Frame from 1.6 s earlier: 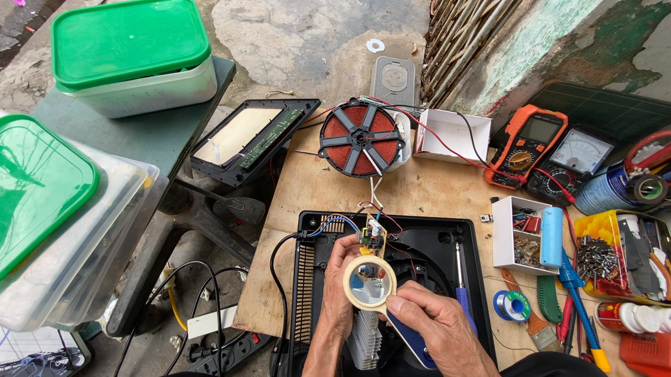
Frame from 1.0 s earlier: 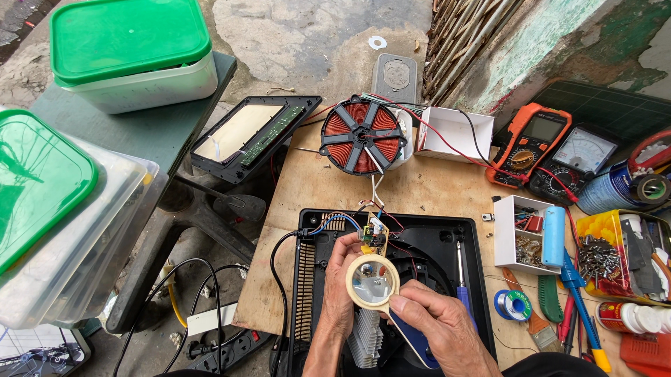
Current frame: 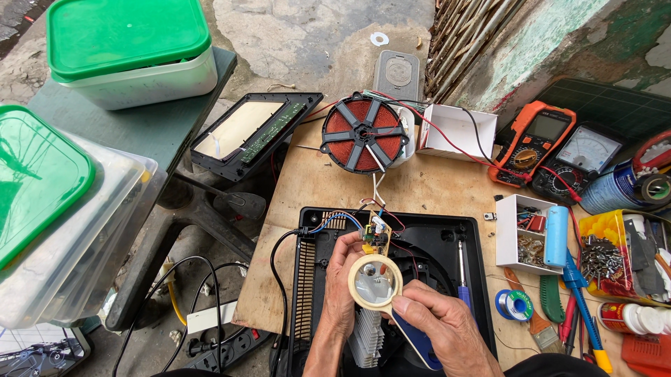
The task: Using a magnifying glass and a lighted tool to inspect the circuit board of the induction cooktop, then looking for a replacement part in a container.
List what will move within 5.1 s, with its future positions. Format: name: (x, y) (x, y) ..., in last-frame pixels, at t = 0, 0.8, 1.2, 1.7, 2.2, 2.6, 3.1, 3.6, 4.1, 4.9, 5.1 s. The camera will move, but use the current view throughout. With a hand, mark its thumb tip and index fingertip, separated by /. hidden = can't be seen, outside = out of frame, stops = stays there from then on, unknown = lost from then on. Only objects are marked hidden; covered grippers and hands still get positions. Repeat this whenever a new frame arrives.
magnifying glass with cream rim and blue handle: (380, 290) (382, 290) (381, 290) (382, 292) (382, 289) (384, 286) (381, 284) (380, 283) (379, 277) (377, 273) (377, 272)
circuit board with finned heatsink: (369, 317) (370, 317) (370, 317) (371, 318) (371, 316) (373, 313) (373, 311) (373, 310) (372, 306) stops
left hand: (362, 251)/(367, 237) (364, 251)/(369, 238) (364, 252)/(369, 237) (366, 253)/(367, 238) (366, 251)/(368, 237) (368, 248)/(369, 234) (373, 250)/(369, 232) (377, 252)/(370, 232) (380, 255)/(371, 230) stops
right hand: (396, 300)/(398, 323) (397, 301)/(399, 323) (398, 300)/(398, 322) (398, 303)/(404, 325) (398, 301)/(408, 324) (399, 297)/(396, 315) (396, 296)/(388, 309) (395, 295)/(388, 308) (391, 288)/(386, 302) (386, 284)/(379, 294) (387, 282)/(377, 290)

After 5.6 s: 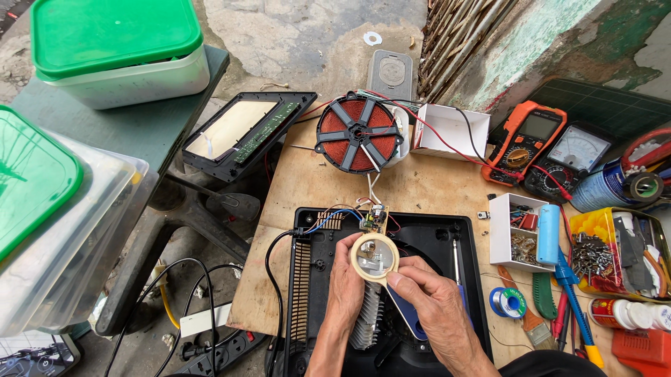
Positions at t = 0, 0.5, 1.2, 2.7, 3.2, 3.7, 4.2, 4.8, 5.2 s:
magnifying glass with cream rim and blue handle: (380, 266) (394, 256) (420, 278) (381, 304) stops
circuit board with finned heatsink: (370, 296) (371, 284) (382, 300) (380, 327) stops
left hand: (367, 250)/(367, 238) (386, 290)/(367, 249) (397, 314)/(375, 271) (393, 316)/(386, 287) stops
right hand: (389, 276)/(376, 283) (404, 264)/(387, 268) (430, 292)/(413, 289) (397, 317)/(383, 310) stops

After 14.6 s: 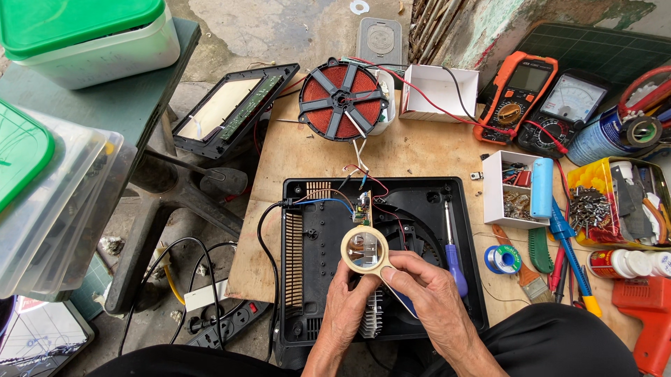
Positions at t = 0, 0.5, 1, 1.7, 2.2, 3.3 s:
magnifying glass with cream rim and blue handle: (369, 259) (370, 258) (371, 259) (373, 259) (388, 252) (586, 270)
circuit board with finned heatsink: (370, 282) (370, 282) (370, 282) (372, 282) (375, 274) (358, 249)
left hand: (380, 268)/(378, 245) (380, 267)/(377, 244) (381, 268)/(377, 246) (383, 271)/(379, 248) (392, 274)/(368, 238) (374, 262)/(349, 237)
right hand: (385, 272)/(371, 267) (385, 272)/(371, 267) (386, 273)/(372, 267) (388, 273)/(374, 267) (404, 267)/(390, 262) (588, 283)/(578, 275)

